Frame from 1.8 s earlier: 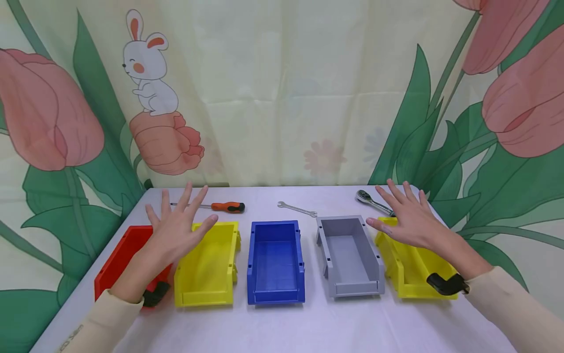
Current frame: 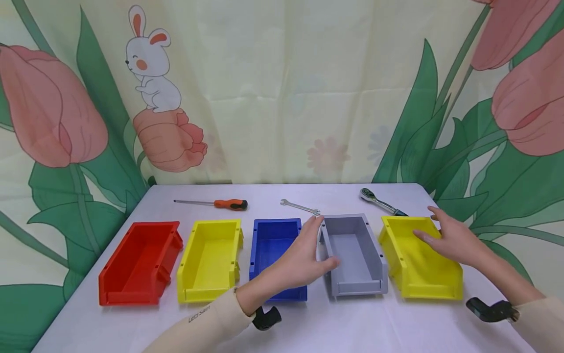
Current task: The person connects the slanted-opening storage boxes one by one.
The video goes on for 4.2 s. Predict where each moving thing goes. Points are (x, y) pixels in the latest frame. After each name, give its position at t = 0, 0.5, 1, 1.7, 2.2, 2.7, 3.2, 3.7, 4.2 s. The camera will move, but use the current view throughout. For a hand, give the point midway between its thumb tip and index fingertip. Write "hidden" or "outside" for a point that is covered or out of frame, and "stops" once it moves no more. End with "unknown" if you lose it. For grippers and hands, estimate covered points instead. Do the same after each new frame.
yellow storage bin: (421, 259) (421, 259) (421, 258) (421, 258) (422, 248) (418, 238) stops
left hand: (334, 236) (345, 250) (345, 256) stops
right hand: (427, 223) (437, 234) (442, 242) (442, 243) (445, 233) (439, 223) (434, 224) (436, 222) (438, 221)

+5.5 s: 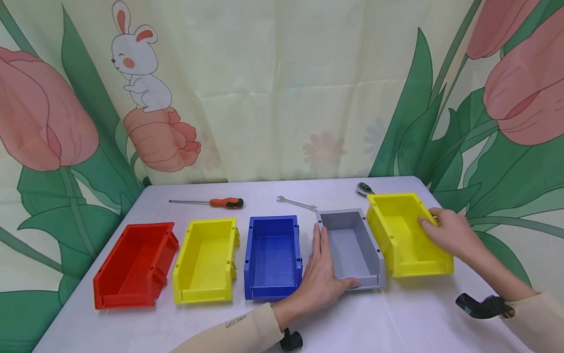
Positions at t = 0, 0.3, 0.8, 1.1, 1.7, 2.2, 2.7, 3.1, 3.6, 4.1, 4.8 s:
yellow storage bin: (409, 235) (409, 236) (408, 238) (407, 237) (408, 238) (407, 238) (405, 242) (403, 244) stops
right hand: (430, 218) (430, 219) (427, 221) (424, 219) (383, 221) (380, 221) (378, 226) (376, 229) stops

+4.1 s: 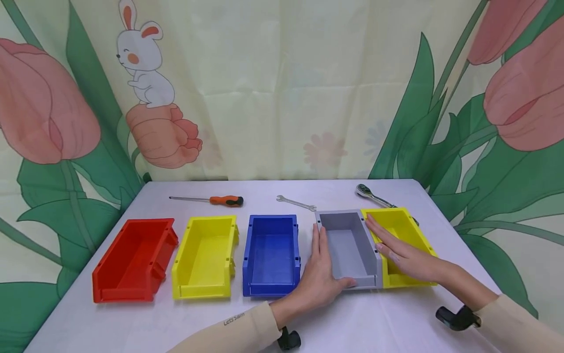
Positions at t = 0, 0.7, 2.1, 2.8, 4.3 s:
gray storage bin: (349, 250) (349, 250) (349, 250) (349, 250) (346, 237)
right hand: (374, 234) (375, 234) (426, 228) (421, 238) (424, 229)

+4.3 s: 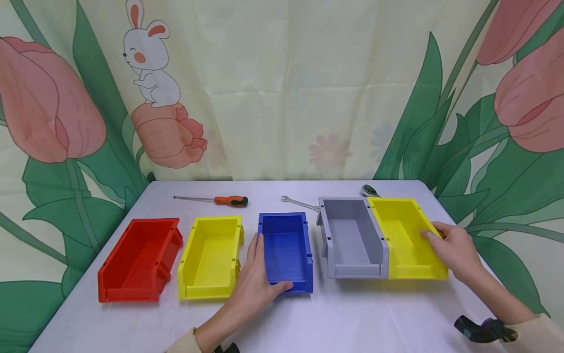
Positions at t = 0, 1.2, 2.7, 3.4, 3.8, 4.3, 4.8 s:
yellow storage bin: (408, 239) (400, 239) (396, 241) stops
gray storage bin: (353, 238) (345, 239) (341, 242) stops
right hand: (432, 230) (424, 228) (419, 232) (416, 231) (377, 209) (321, 238) (316, 243)

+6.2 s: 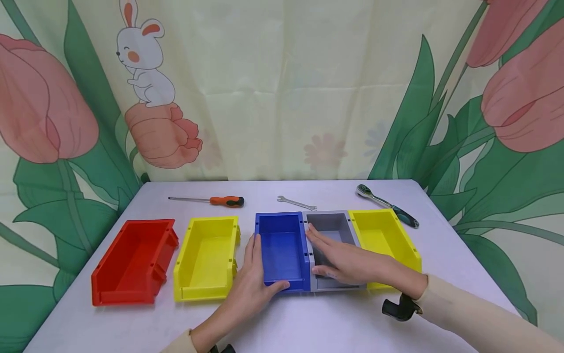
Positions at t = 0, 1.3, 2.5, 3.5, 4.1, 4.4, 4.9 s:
yellow storage bin: (385, 249) (386, 250) (386, 249) (399, 236) stops
gray storage bin: (335, 251) (335, 251) (335, 251) (350, 236) stops
blue storage bin: (283, 252) (281, 253) (283, 253) (294, 235) stops
yellow storage bin: (207, 259) (207, 259) (209, 258) (236, 254) stops
left hand: (276, 259) (203, 240) (201, 261) (228, 257) stops
right hand: (310, 251) (382, 229) (405, 241) (421, 229) stops

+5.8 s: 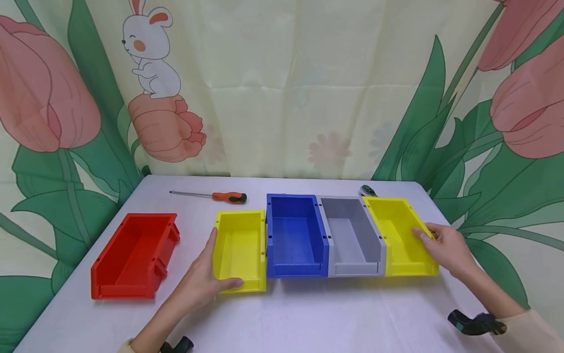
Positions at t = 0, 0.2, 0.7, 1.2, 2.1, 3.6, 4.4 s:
gray storage bin: (352, 236) (352, 235) (350, 236) (348, 237) (349, 238) (347, 240) (345, 245)
blue storage bin: (297, 235) (297, 235) (296, 237) (295, 237) (294, 238) (294, 241) (293, 248)
right hand: (423, 230) (423, 228) (421, 227) (418, 229) (415, 218) (267, 235) (266, 243)

